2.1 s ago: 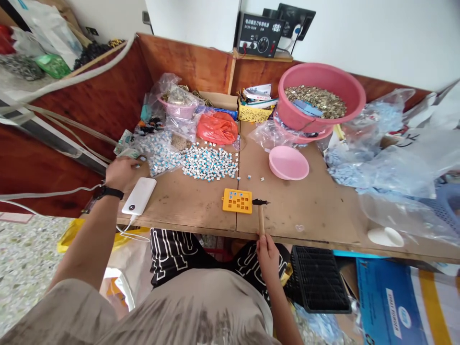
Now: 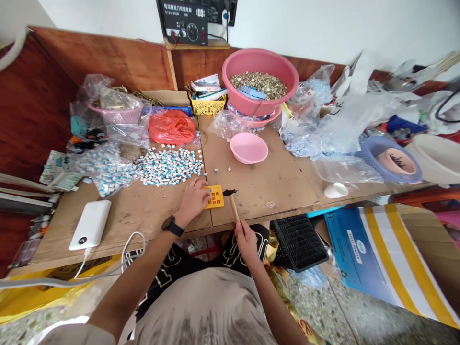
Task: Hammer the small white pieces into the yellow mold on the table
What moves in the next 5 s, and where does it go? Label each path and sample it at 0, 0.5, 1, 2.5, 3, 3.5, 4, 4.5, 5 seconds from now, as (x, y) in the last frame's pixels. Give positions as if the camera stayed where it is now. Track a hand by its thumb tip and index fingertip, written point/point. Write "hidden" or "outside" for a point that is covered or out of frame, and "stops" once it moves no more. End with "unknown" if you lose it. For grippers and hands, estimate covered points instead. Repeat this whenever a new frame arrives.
small hammer with wooden handle: (234, 206) (222, 206) (235, 199) (226, 203) (232, 204) (231, 201) (237, 201) stops
left hand: (210, 197)/(210, 199) (196, 194)/(194, 183) (204, 176)/(207, 177) (212, 194)/(215, 195) (212, 196)/(215, 193) (205, 199)/(204, 189) (199, 173)/(201, 174) (198, 178)/(203, 176) (218, 191)/(219, 192)
right hand: (238, 223)/(235, 230) (230, 222)/(227, 229) (237, 215)/(230, 220) (234, 219)/(232, 224) (238, 221)/(235, 227) (235, 220)/(232, 222) (240, 219)/(236, 227) stops

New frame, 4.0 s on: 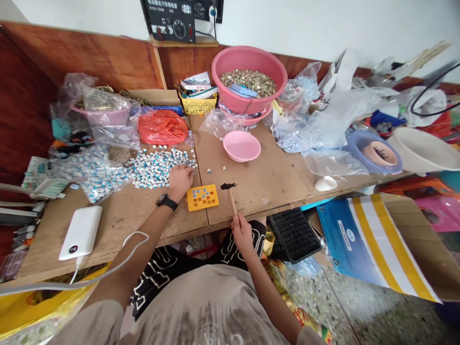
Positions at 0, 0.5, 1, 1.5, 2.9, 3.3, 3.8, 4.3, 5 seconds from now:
small hammer with wooden handle: (231, 199) (232, 200) (234, 200) (231, 202) (232, 207) (229, 206) (226, 207) (219, 207) (237, 206)
left hand: (192, 173)/(194, 174) (192, 178)/(196, 176) (212, 191)/(213, 192) (210, 194)/(212, 196) (194, 195)/(198, 193) (194, 199)/(199, 199) (199, 201)/(205, 200) (196, 201)/(196, 191) (208, 173)/(211, 174)
right hand: (235, 217)/(232, 225) (235, 218)/(232, 226) (237, 217)/(231, 223) (237, 218)/(234, 225) (237, 224)/(232, 227) (234, 224)/(230, 227) (231, 225)/(228, 229) (226, 226)/(222, 225) (240, 224)/(234, 225)

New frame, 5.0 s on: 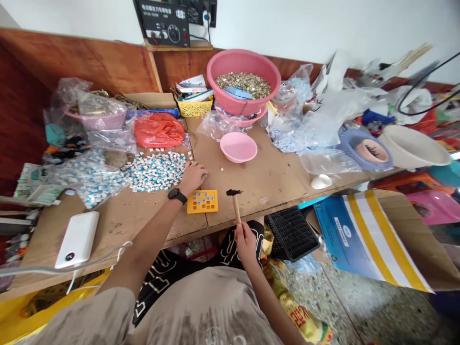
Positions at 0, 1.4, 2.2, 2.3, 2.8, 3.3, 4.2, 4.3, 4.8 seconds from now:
small hammer with wooden handle: (236, 206) (231, 212) (213, 213) (217, 211) (225, 212) (217, 212) (226, 212) (226, 211) (231, 210)
left hand: (206, 174)/(209, 176) (196, 206)/(198, 206) (190, 207)/(192, 204) (192, 207)/(196, 205) (196, 205)/(200, 205) (196, 205)/(197, 198) (177, 183)/(177, 186) (179, 186)/(179, 189) (207, 201)/(211, 204)
right hand: (239, 224)/(234, 225) (234, 230)/(229, 232) (221, 231)/(217, 230) (224, 230)/(220, 230) (230, 230)/(226, 232) (225, 229)/(222, 230) (230, 229)/(226, 232) (231, 229)/(226, 232) (235, 228)/(230, 231)

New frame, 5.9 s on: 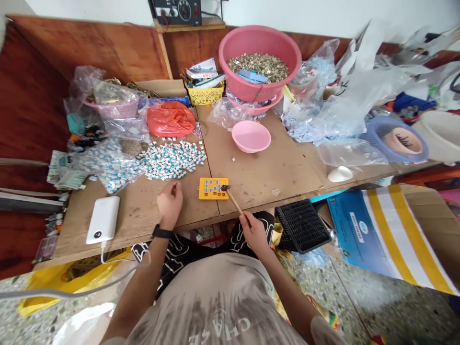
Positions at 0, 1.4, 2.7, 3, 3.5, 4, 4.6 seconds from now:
left hand: (178, 185)/(180, 185) (203, 195)/(205, 197) (199, 185)/(203, 183) (214, 197)/(219, 199) (213, 193)/(218, 192) (213, 198)/(217, 187) (186, 174)/(187, 172)

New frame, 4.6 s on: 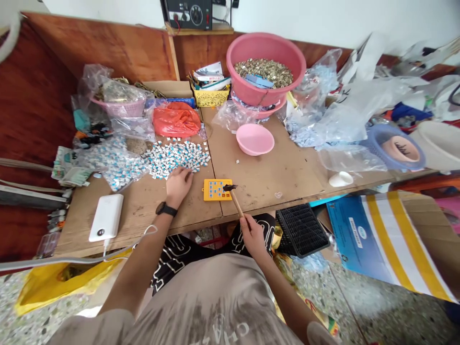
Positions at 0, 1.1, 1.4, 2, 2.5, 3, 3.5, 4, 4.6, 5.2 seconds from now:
small hammer with wooden handle: (236, 200) (243, 201) (235, 208) (249, 204) (251, 206) (257, 207) (236, 205) (222, 173) (230, 178) (223, 170)
yellow mold: (218, 190) (220, 188) (220, 189) (222, 189) (222, 189) (222, 189) (219, 189) (211, 200) (214, 194) (212, 197)
left hand: (191, 174)/(192, 172) (224, 194)/(228, 190) (207, 181)/(207, 177) (202, 175)/(203, 175) (223, 186)/(223, 187) (229, 195)/(230, 199) (215, 197)/(211, 182) (206, 208)/(201, 193) (210, 201)/(205, 187) (208, 204)/(202, 191)
right hand: (242, 218)/(238, 220) (251, 221)/(246, 221) (245, 225)/(240, 226) (254, 222)/(247, 224) (256, 225)/(247, 226) (261, 225)/(252, 225) (247, 223)/(242, 224) (231, 187)/(230, 188) (239, 194)/(236, 195) (233, 185)/(232, 185)

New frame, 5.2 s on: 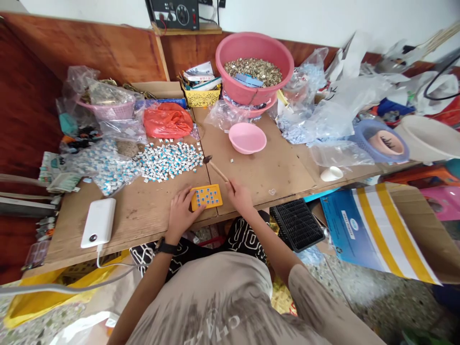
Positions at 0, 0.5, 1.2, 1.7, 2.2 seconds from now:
small hammer with wooden handle: (216, 170) (216, 167) (231, 178) stops
left hand: (203, 204)/(196, 192) (202, 204)/(197, 191) (191, 176)/(194, 174) (196, 176)/(197, 173) (202, 208)/(197, 190)
right hand: (227, 184)/(226, 185) (226, 182)/(225, 183) (238, 190)/(235, 198) unknown

